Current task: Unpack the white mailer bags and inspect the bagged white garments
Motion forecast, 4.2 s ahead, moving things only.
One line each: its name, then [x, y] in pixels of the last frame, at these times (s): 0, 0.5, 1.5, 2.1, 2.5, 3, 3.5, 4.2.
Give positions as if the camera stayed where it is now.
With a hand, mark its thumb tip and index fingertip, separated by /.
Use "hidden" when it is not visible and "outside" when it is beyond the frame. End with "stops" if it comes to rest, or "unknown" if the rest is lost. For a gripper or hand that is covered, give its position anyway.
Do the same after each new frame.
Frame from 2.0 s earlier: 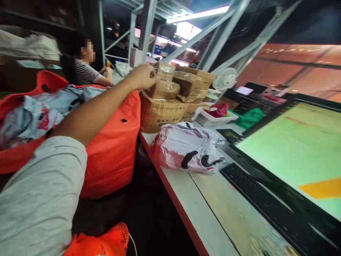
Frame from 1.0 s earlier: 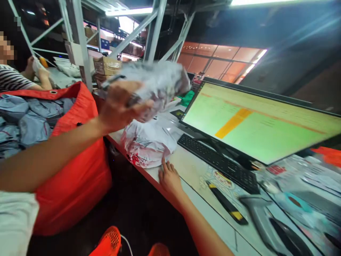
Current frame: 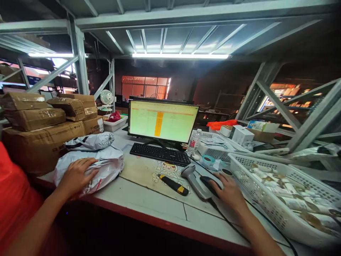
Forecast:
large white mailer bag with red and black print: [92, 169] [93, 170] [93, 170] [93, 171] [92, 171] [97, 169] [109, 166] [122, 162]
grey barcode scanner: [196, 182] [196, 182] [196, 182] [196, 182] [196, 182] [196, 182] [196, 182] [189, 175]
left hand: [98, 169]/[97, 161] [94, 164]/[95, 161] [92, 164]/[94, 162] [92, 165]/[94, 162] [96, 173]/[96, 160] [87, 146]/[81, 153] unknown
right hand: [209, 183]/[211, 177] [205, 185]/[203, 178] [205, 186]/[203, 180] [206, 186]/[203, 180] [205, 185]/[204, 178] outside [199, 238]/[183, 198] [180, 182]/[179, 174]

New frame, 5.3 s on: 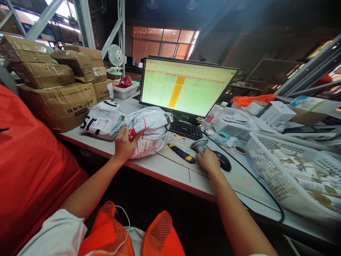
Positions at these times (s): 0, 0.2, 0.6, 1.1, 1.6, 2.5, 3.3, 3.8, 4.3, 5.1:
large white mailer bag with red and black print: [148, 132] [146, 132] [147, 132] [148, 134] [146, 135] hidden hidden [133, 137] [133, 137] [137, 137]
grey barcode scanner: [201, 148] [203, 146] [188, 195] [186, 169] [206, 153] [211, 159] stops
left hand: [139, 132]/[132, 135] [139, 136]/[133, 137] [139, 137]/[132, 138] [139, 143]/[131, 136] [135, 146]/[125, 135] unknown
right hand: [199, 153]/[204, 152] [201, 152]/[205, 152] [197, 207]/[185, 186] [193, 178]/[188, 167] [206, 157]/[210, 152] [220, 156]/[222, 150] [220, 157]/[222, 152] [221, 157]/[222, 152] stops

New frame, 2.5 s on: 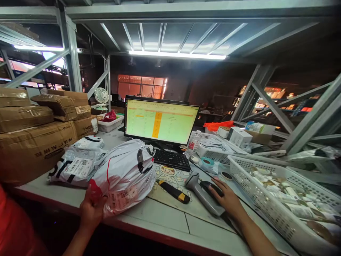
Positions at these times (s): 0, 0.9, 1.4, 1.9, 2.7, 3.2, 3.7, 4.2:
large white mailer bag with red and black print: hidden hidden [115, 177] [116, 177] [120, 177] [123, 176] [122, 176] hidden

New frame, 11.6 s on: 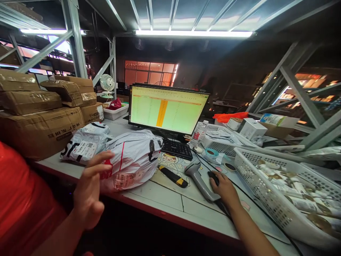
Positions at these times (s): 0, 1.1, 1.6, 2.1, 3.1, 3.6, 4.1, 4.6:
large white mailer bag with red and black print: [131, 161] [131, 161] hidden hidden [130, 162] [119, 166] [117, 169] [119, 171]
black and yellow utility knife: [173, 177] [173, 177] [173, 177] [173, 177] [173, 177] [170, 171] [148, 151] [155, 148]
left hand: [97, 208]/[108, 171] [104, 158]/[102, 151] unknown
right hand: [211, 177]/[211, 171] [208, 178]/[209, 171] [209, 179]/[210, 171] [208, 178]/[210, 173] [206, 171]/[208, 166] [175, 176]/[174, 169] [145, 152]/[143, 149] [156, 149]/[156, 150]

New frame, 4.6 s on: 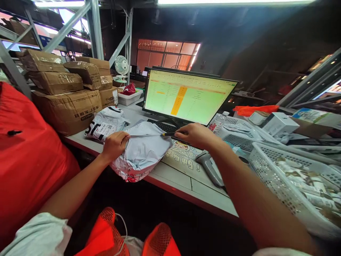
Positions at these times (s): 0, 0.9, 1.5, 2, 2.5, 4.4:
large white mailer bag with red and black print: [140, 151] [139, 152] [139, 149] [145, 155] [142, 154] [151, 189]
black and yellow utility knife: [173, 134] [190, 164] stops
small brown cardboard box with white label: hidden hidden [158, 141] [158, 141] [156, 142] [157, 100]
left hand: [129, 137]/[128, 139] [147, 125]/[147, 127] [139, 113]/[138, 111] [147, 126]/[147, 123] [153, 134]/[148, 130] [114, 110]/[130, 98]
right hand: [174, 135]/[173, 136] [149, 136]/[148, 129] [150, 153]/[154, 160] [176, 185]/[172, 188] [165, 141]/[159, 142] [177, 155]/[182, 169]

